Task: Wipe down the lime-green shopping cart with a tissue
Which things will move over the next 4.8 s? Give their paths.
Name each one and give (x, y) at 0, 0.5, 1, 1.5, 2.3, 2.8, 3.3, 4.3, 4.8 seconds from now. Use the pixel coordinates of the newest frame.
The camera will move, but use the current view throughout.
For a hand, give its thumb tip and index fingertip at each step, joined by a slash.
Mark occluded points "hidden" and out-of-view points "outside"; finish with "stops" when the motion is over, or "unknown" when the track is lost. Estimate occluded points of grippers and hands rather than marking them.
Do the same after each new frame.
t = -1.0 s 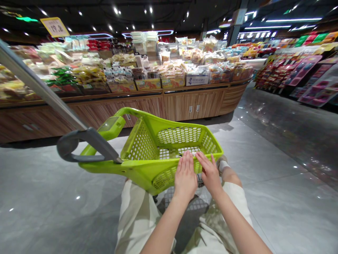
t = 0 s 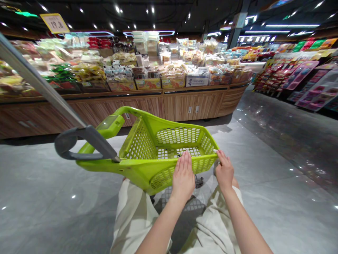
white tissue: (215, 151) (210, 152) (193, 155) (195, 154) (193, 155) (205, 153) (192, 154) (191, 154) (215, 151)
right hand: (221, 165)/(216, 150) (219, 167)/(211, 152) (202, 173)/(192, 155) (203, 171)/(194, 154) (200, 172)/(190, 156) (212, 168)/(205, 153) (201, 171)/(191, 155) (201, 172)/(190, 154) (223, 165)/(216, 151)

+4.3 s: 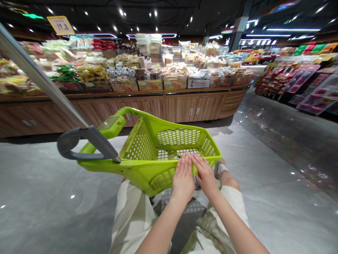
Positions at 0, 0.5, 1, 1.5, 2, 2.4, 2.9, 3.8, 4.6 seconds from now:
white tissue: (192, 156) (216, 153) (195, 156) (215, 153) (197, 156) (216, 154) (199, 157) (210, 154) (216, 154)
right hand: (202, 174)/(191, 156) (224, 167)/(217, 153) (203, 173)/(192, 156) (222, 167)/(216, 152) (208, 173)/(196, 157) (223, 168)/(216, 153) (209, 174)/(199, 156) (218, 171)/(210, 154) (224, 169)/(217, 154)

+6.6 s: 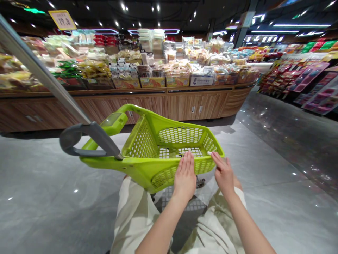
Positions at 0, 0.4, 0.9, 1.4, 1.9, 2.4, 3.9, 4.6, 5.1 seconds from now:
lime-green shopping cart: (162, 148) (162, 148) (161, 147) (162, 148) (162, 148) (162, 148) (163, 138) stops
white tissue: (210, 153) (196, 155) (208, 153) (218, 152) (211, 153) (196, 155) (182, 181) (188, 153) (186, 153)
left hand: (193, 172)/(192, 154) (193, 172)/(193, 154) (193, 172)/(193, 154) (193, 173)/(193, 154) (190, 173)/(193, 154) (191, 172)/(193, 154) (162, 151)/(157, 139) (148, 143)/(150, 133) (170, 176)/(169, 159)
right hand: (219, 169)/(210, 154) (204, 171)/(194, 155) (214, 168)/(207, 153) (224, 166)/(217, 152) (218, 168)/(211, 153) (204, 171)/(194, 155) (187, 186)/(179, 168) (196, 163)/(187, 153) (194, 161)/(185, 152)

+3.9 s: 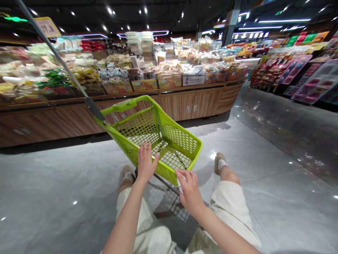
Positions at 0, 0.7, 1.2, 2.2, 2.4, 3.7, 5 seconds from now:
lime-green shopping cart: (157, 141) (156, 141) (156, 139) (151, 142) stops
white tissue: (180, 183) (184, 154) (182, 154) (178, 157) (160, 168) (176, 156) hidden
left hand: (158, 154)/(151, 143) (143, 147)/(145, 136) (167, 179)/(164, 162) (161, 185)/(156, 167) stops
right hand: (184, 188)/(175, 171) (192, 163)/(182, 154) (190, 162)/(181, 153) (185, 168)/(176, 156) (167, 181)/(157, 169) (189, 168)/(176, 156) (167, 182)/(157, 169)

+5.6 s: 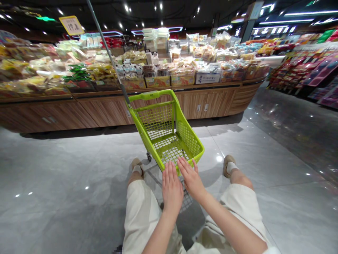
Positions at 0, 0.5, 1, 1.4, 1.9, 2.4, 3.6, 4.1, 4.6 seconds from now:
white tissue: (178, 162) (193, 155) (198, 151) (174, 167) (176, 166) (191, 156) (193, 154) (198, 151) (189, 158)
right hand: (187, 176)/(177, 161) (200, 168)/(193, 151) (209, 163)/(200, 148) (186, 180)/(174, 166) (186, 178)/(176, 162) (200, 169)/(191, 153) (202, 168)/(194, 152) (209, 164)/(200, 148) (203, 170)/(191, 155)

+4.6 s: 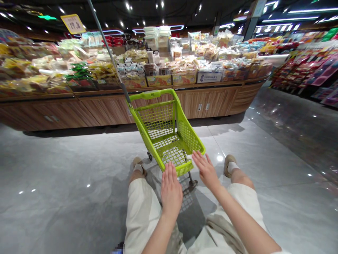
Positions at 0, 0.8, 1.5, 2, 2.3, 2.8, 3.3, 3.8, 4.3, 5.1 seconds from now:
white tissue: (190, 157) (200, 150) (200, 150) (188, 159) (200, 152) (196, 156) (199, 150) (172, 167) (190, 157) (183, 164)
right hand: (204, 169)/(192, 154) (212, 163)/(203, 147) (213, 163)/(202, 148) (203, 172)/(189, 157) (210, 164)/(201, 149) (202, 168)/(194, 153) (210, 164)/(199, 149) (182, 180)/(171, 166) (198, 170)/(190, 154) (190, 175)/(180, 159)

